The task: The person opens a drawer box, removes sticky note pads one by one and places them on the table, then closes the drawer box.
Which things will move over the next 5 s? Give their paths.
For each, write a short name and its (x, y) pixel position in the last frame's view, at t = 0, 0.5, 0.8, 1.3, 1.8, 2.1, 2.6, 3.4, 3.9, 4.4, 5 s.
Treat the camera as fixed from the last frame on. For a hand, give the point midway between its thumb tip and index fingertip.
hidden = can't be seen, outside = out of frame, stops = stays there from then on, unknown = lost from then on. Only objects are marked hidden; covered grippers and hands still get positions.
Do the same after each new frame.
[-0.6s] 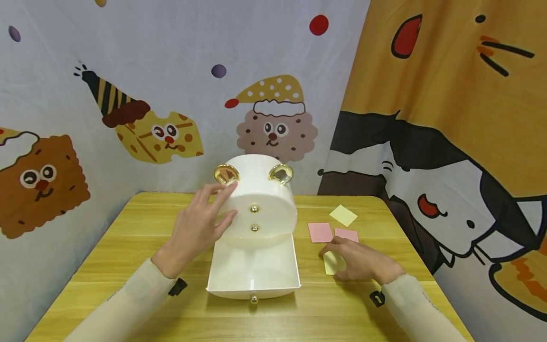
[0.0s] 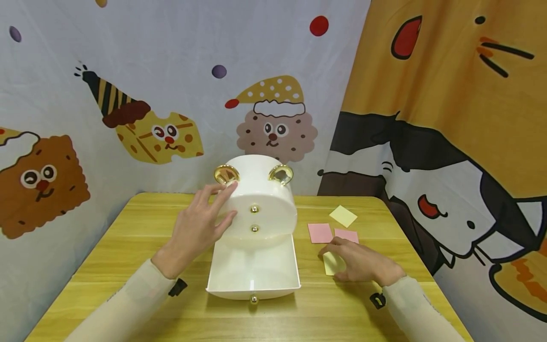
right hand: (329, 269) (327, 263) (324, 261) (321, 259) (318, 258) (316, 259) (310, 262) (292, 277) (282, 288) (274, 296) (265, 305)

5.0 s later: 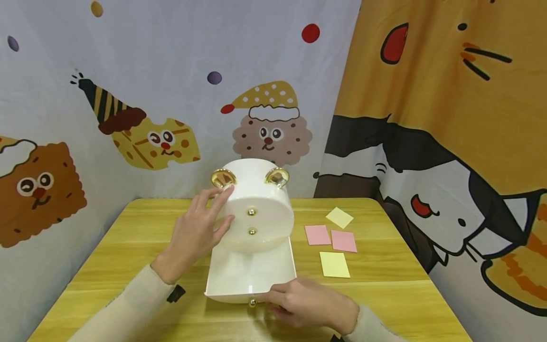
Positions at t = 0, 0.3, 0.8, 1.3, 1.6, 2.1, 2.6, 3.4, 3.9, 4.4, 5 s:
white drawer with gold knob: (252, 275) (252, 275) (252, 275) (252, 275) (252, 273) (252, 268) (253, 264) (253, 259) (252, 256) stops
right hand: (264, 307) (262, 309) (254, 315) (253, 314) (254, 313) (254, 302) (253, 294) (253, 285) (252, 277) (252, 272) (253, 267)

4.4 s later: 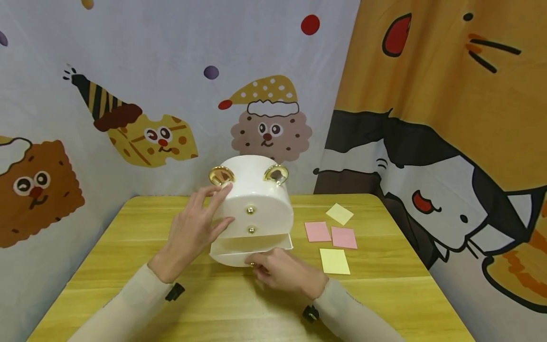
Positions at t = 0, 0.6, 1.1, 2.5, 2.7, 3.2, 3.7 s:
right hand: (252, 270) (252, 264) (251, 260) (251, 254) stops

